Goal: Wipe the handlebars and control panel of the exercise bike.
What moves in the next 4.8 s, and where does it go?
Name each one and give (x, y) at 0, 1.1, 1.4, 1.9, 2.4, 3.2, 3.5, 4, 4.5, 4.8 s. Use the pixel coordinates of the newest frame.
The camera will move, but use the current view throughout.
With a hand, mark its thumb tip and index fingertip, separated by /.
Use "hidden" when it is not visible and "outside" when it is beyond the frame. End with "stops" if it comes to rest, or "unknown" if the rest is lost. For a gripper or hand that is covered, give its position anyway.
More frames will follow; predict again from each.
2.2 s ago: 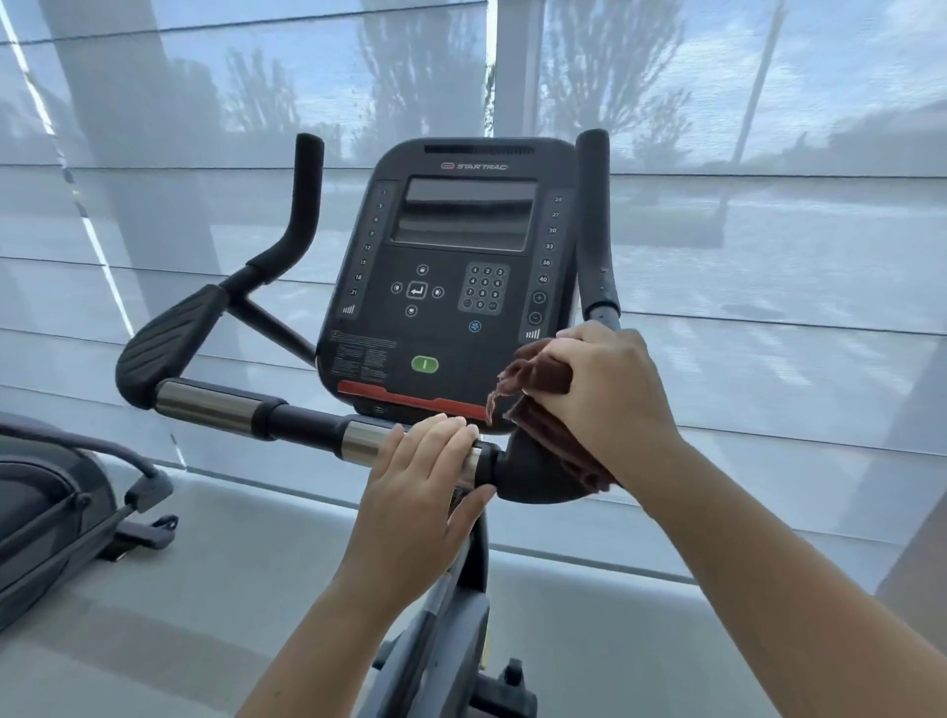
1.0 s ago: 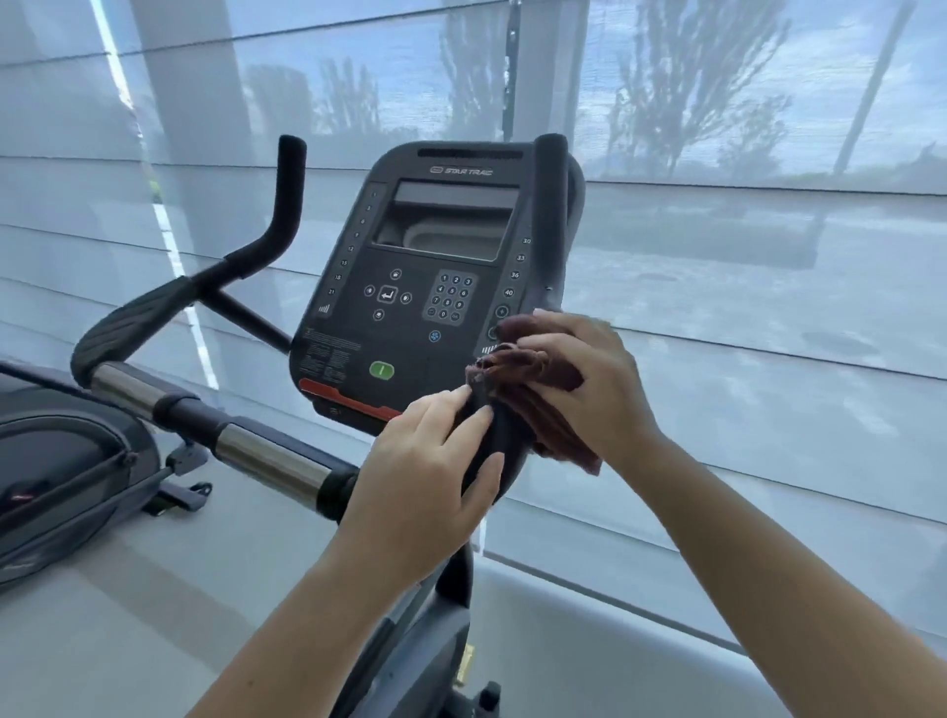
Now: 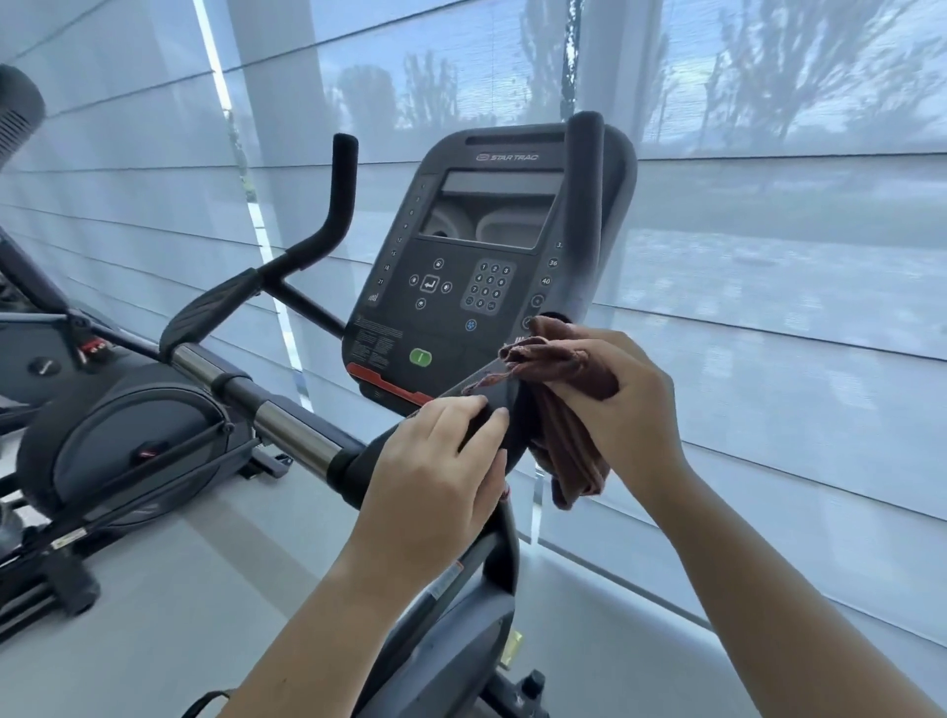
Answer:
brown cloth: (565, 397) (557, 265) (550, 325) (583, 305) (582, 285) (581, 215) (585, 212) (584, 211) (584, 209) (587, 304)
left hand: (492, 437)/(491, 411) (531, 395)/(532, 356) (545, 390)/(544, 360) (556, 366)/(553, 343) (554, 357)/(544, 334) (554, 358)/(541, 342) (556, 356)/(541, 340) (562, 361)/(563, 321) (539, 365)/(562, 327) (554, 360)/(553, 335)
right hand: (541, 374)/(538, 346) (559, 264)/(554, 252) (545, 325)/(540, 312) (572, 289)/(569, 270) (568, 271)/(573, 247) (572, 204)/(583, 170) (573, 183)/(583, 155) (581, 181)/(591, 145) (581, 185)/(590, 147) (580, 285)/(593, 249)

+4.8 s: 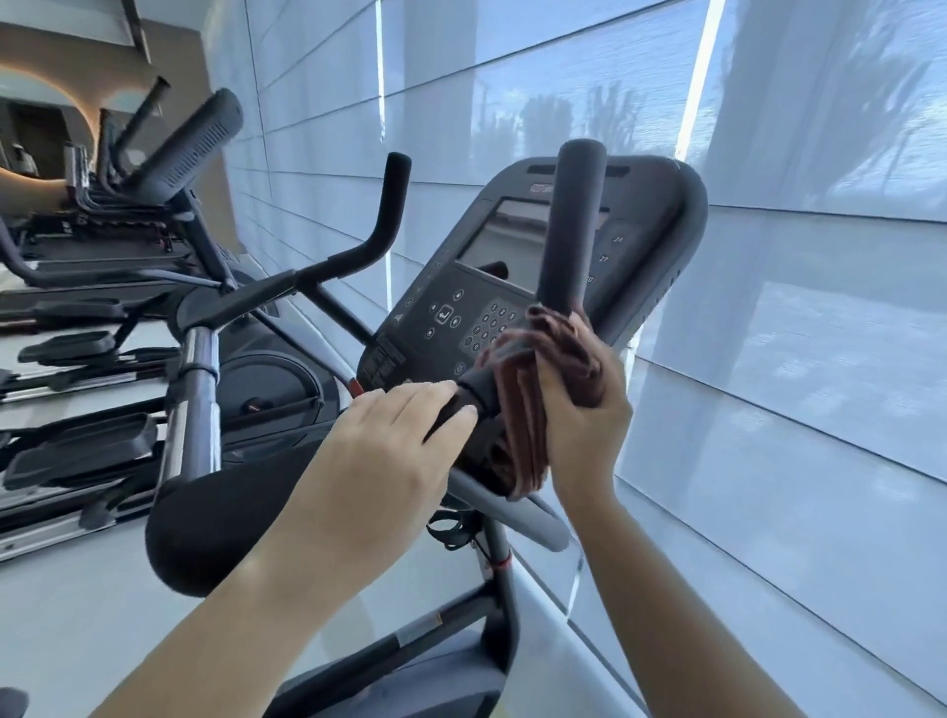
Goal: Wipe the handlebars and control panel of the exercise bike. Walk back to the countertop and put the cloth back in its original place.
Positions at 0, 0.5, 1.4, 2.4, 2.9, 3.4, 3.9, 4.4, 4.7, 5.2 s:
brown cloth: (533, 385) (463, 427) (441, 376) (290, 457) (239, 620) outside outside hidden hidden hidden
left hand: (431, 448)/(456, 415) (332, 517)/(378, 465) (234, 549)/(305, 501) (221, 547)/(279, 503) (130, 657)/(179, 592) outside unknown
right hand: (530, 358)/(555, 315) (467, 383)/(479, 362) (423, 355)/(448, 336) (264, 449)/(282, 443) (198, 597)/(231, 543) outside unknown

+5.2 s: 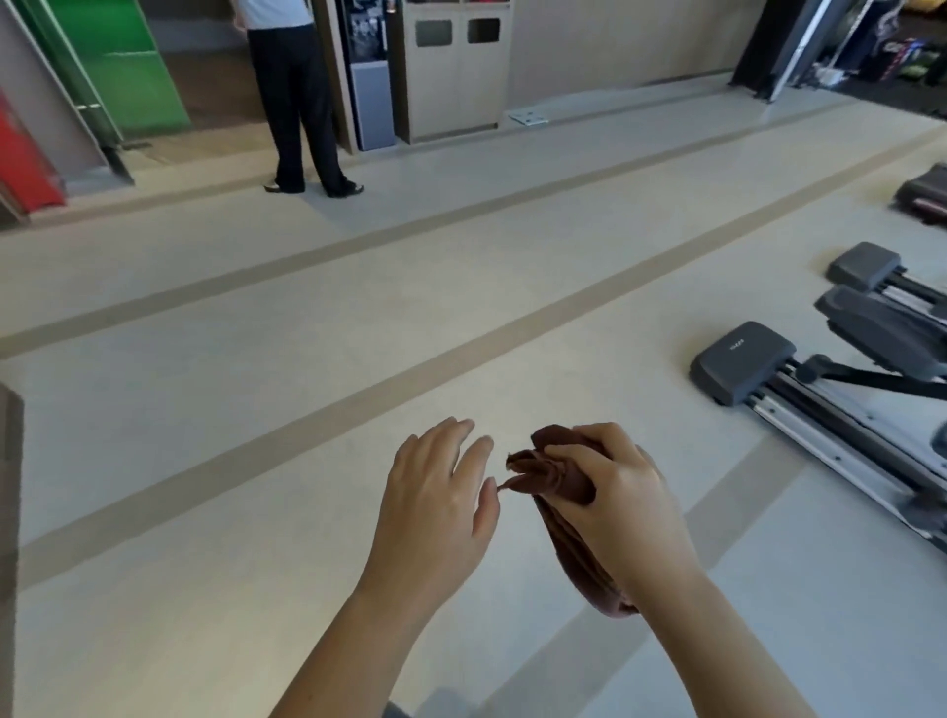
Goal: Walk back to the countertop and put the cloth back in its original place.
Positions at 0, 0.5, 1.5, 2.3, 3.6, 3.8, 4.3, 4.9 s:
brown cloth: (559, 496) (403, 248) (396, 97) (399, 41) (386, 3) (388, 1) outside outside
left hand: (480, 485)/(481, 450) (356, 253)/(354, 234) (368, 99)/(367, 89) (381, 40)/(382, 34) (370, 2)/outside outside outside outside
right hand: (529, 481)/(541, 453) (385, 241)/(397, 231) (388, 95)/(391, 89) (392, 36)/(397, 35) (379, 1)/(383, 1) outside outside outside

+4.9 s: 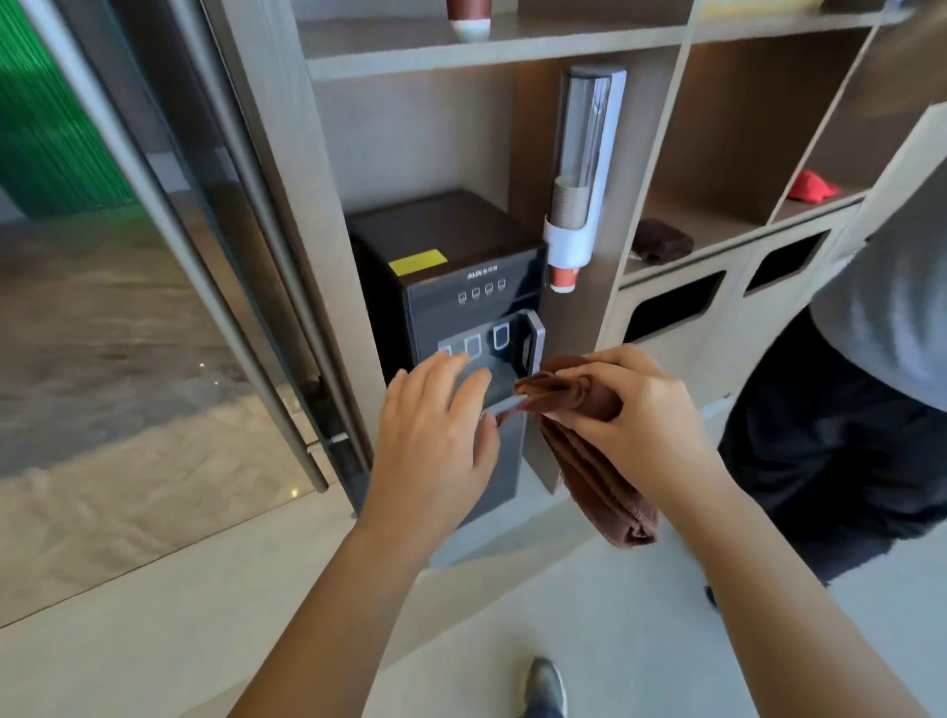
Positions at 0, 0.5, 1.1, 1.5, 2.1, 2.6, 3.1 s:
brown cloth: (584, 432) (561, 134) outside outside outside (343, 3) (315, 20)
left hand: (481, 417)/(475, 379) (472, 118)/(464, 89) outside outside outside outside outside
right hand: (544, 409)/(548, 377) (529, 120)/(528, 89) outside outside (398, 0)/outside (357, 32)/outside (332, 39)/outside

